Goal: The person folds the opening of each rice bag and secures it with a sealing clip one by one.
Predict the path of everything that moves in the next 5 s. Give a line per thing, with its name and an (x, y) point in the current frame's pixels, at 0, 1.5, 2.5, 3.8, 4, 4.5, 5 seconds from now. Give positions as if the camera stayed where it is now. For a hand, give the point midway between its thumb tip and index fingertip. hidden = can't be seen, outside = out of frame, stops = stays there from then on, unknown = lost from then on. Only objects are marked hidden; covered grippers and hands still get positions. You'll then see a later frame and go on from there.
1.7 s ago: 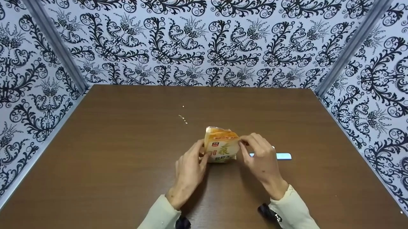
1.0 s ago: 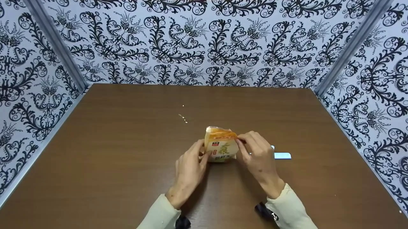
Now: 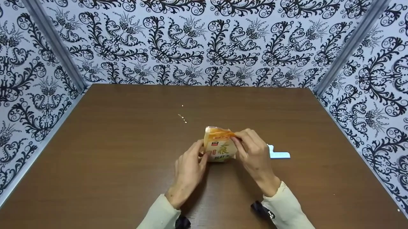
left hand: (211, 149) (211, 149) (210, 149) (210, 147) (211, 145) (215, 140) (218, 140)

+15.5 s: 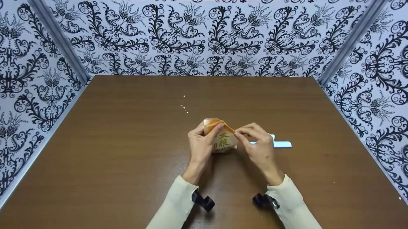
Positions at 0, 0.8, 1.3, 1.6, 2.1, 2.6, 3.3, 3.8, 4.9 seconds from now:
right hand: (236, 135) (236, 136) (237, 136) (237, 136) (238, 136) (239, 136) (241, 137) (241, 138) (251, 137)

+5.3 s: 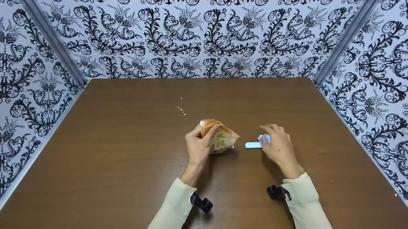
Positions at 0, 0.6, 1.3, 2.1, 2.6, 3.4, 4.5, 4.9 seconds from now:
light blue sealing clip: (263, 143) (263, 142) (260, 140) (257, 144) (256, 141) (249, 136) (253, 145) (250, 147)
right hand: (262, 133) (269, 138) (267, 136) (263, 137) (262, 138) (258, 136) (261, 145) (258, 146)

